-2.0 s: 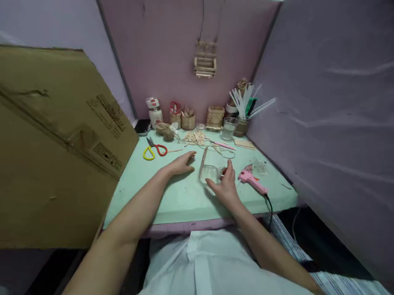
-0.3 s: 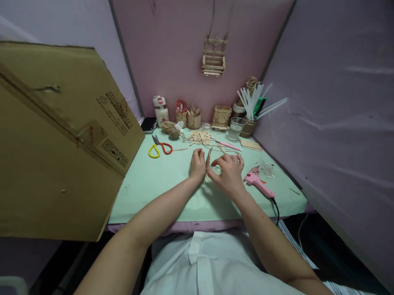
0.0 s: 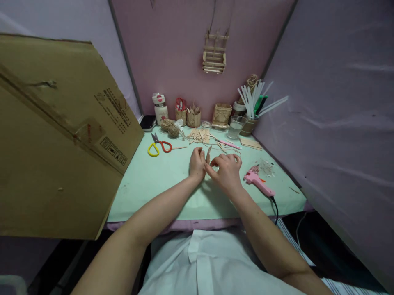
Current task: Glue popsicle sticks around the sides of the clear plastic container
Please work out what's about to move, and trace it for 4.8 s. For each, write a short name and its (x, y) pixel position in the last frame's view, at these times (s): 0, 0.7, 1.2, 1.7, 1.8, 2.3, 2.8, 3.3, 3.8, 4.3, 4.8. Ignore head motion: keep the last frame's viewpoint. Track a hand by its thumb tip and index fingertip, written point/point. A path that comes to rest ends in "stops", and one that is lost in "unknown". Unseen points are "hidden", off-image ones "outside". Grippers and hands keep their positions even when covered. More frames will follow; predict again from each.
left hand: (202, 151)/(203, 148) (204, 153)/(205, 150) (204, 153)/(205, 150) (200, 152)/(199, 147) (203, 158)/(201, 148) (207, 178)/(212, 154) (209, 178)/(206, 151) (210, 178)/(207, 154) (209, 177)/(207, 156) (209, 178)/(207, 155) (207, 175)/(206, 152)
right hand: (207, 163)/(211, 168) (210, 159)/(211, 167) (211, 160)/(212, 168) (221, 160)/(234, 150) (224, 164)/(237, 153) (212, 178)/(233, 158) (208, 175)/(233, 155) (211, 173)/(235, 155) (210, 173)/(234, 155) (213, 169)/(234, 155) (211, 173)/(234, 156)

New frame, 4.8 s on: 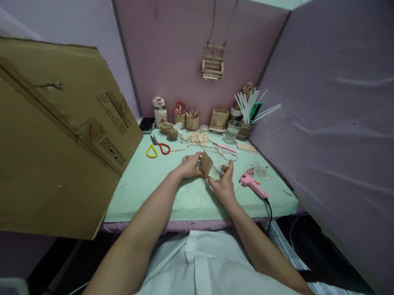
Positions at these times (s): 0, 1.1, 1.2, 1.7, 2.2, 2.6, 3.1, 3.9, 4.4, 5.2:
wooden popsicle stick: hidden hidden hidden hidden hidden (250, 138) (206, 175) (190, 176) stops
left hand: (205, 177)/(204, 155) (192, 145)/(196, 147) (190, 144)/(194, 147) (194, 146)/(194, 152) (196, 148)/(196, 152) (190, 146)/(190, 148) (204, 169)/(201, 166) (184, 170)/(183, 170) stops
right hand: (208, 175)/(230, 159) (231, 164)/(236, 153) (250, 154)/(250, 151) (249, 152)/(250, 149) unknown

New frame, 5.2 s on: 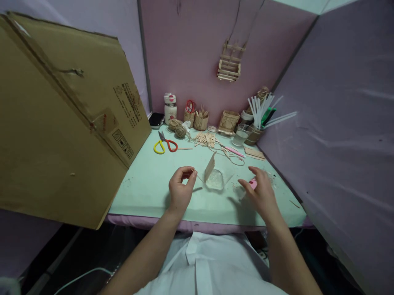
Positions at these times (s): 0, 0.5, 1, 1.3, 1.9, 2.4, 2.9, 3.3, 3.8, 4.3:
wooden popsicle stick: (199, 177) (198, 182) (195, 187) (194, 190) (188, 194) (192, 192) stops
pink hot glue gun: (254, 185) (256, 188) (248, 192) (241, 197) (219, 201) (218, 202) (218, 202) (221, 201) (224, 200) (224, 198)
left hand: (195, 171)/(194, 171) (194, 177)/(192, 176) (190, 187)/(189, 185) (186, 192)/(187, 189) (186, 194)/(186, 192) stops
right hand: (240, 179)/(247, 168) (253, 191)/(258, 189) unknown

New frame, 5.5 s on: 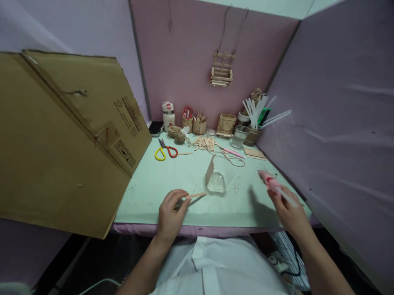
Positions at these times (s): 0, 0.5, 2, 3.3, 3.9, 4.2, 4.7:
wooden popsicle stick: (196, 195) (201, 194) (223, 187) (216, 184) stops
left hand: (187, 197)/(189, 195) (195, 198)/(196, 196) (210, 188)/(213, 154) (209, 192)/(213, 156) stops

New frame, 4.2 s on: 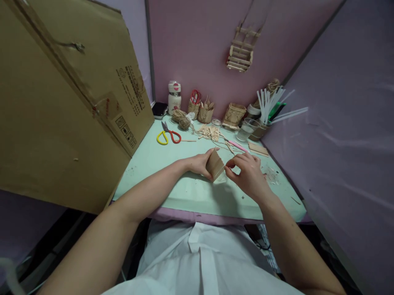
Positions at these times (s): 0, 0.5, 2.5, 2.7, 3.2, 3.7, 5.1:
left hand: (211, 180)/(219, 148) (211, 181)/(219, 149) (214, 181)/(218, 150) (212, 181)/(218, 148) (216, 182)/(222, 150) (216, 182)/(222, 151) (220, 180)/(223, 144)
right hand: (227, 166)/(228, 170) (227, 166)/(229, 169) (231, 170)/(236, 160) (225, 182)/(247, 160) (217, 181)/(247, 162) (217, 180)/(247, 162) (223, 175)/(253, 160)

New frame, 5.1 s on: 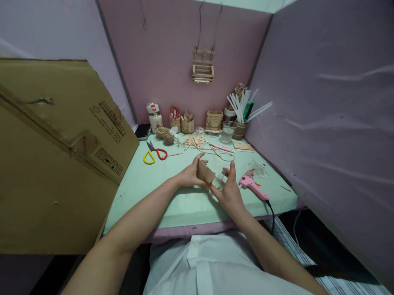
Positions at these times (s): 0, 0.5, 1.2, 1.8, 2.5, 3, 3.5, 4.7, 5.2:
left hand: (209, 188)/(205, 153) (208, 187)/(204, 152) (209, 187)/(204, 152) (208, 186)/(204, 153) (200, 172)/(201, 158) (189, 152)/(200, 154) (193, 152)/(204, 154) (190, 152)/(201, 153) (194, 153)/(207, 155)
right hand: (209, 182)/(233, 161) (211, 180)/(225, 160) (214, 174)/(216, 175) (215, 177)/(228, 162) (216, 188)/(230, 168) unknown

